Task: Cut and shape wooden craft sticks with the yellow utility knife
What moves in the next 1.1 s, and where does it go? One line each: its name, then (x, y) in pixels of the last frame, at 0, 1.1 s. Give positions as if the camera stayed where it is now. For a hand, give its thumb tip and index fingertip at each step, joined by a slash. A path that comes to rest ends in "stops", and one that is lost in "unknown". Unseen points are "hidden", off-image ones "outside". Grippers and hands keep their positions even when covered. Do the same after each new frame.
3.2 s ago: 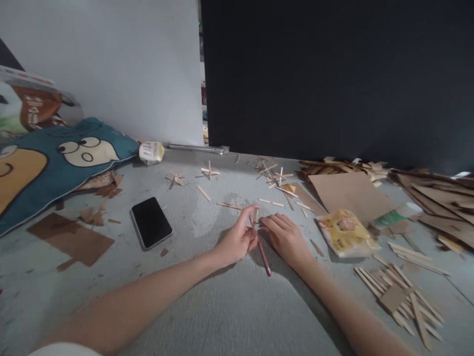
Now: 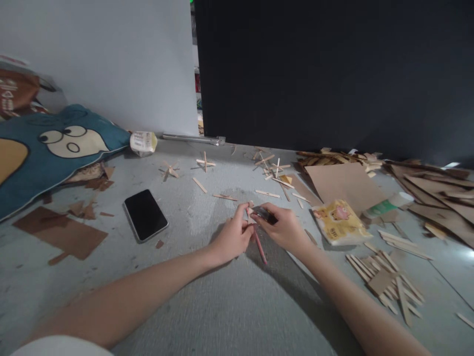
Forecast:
wooden craft stick: (250, 210) (242, 202)
utility knife: (264, 216) (266, 205)
left hand: (254, 227)/(255, 208) (249, 206)/(243, 213)
right hand: (253, 216)/(255, 217) (260, 207)/(260, 212)

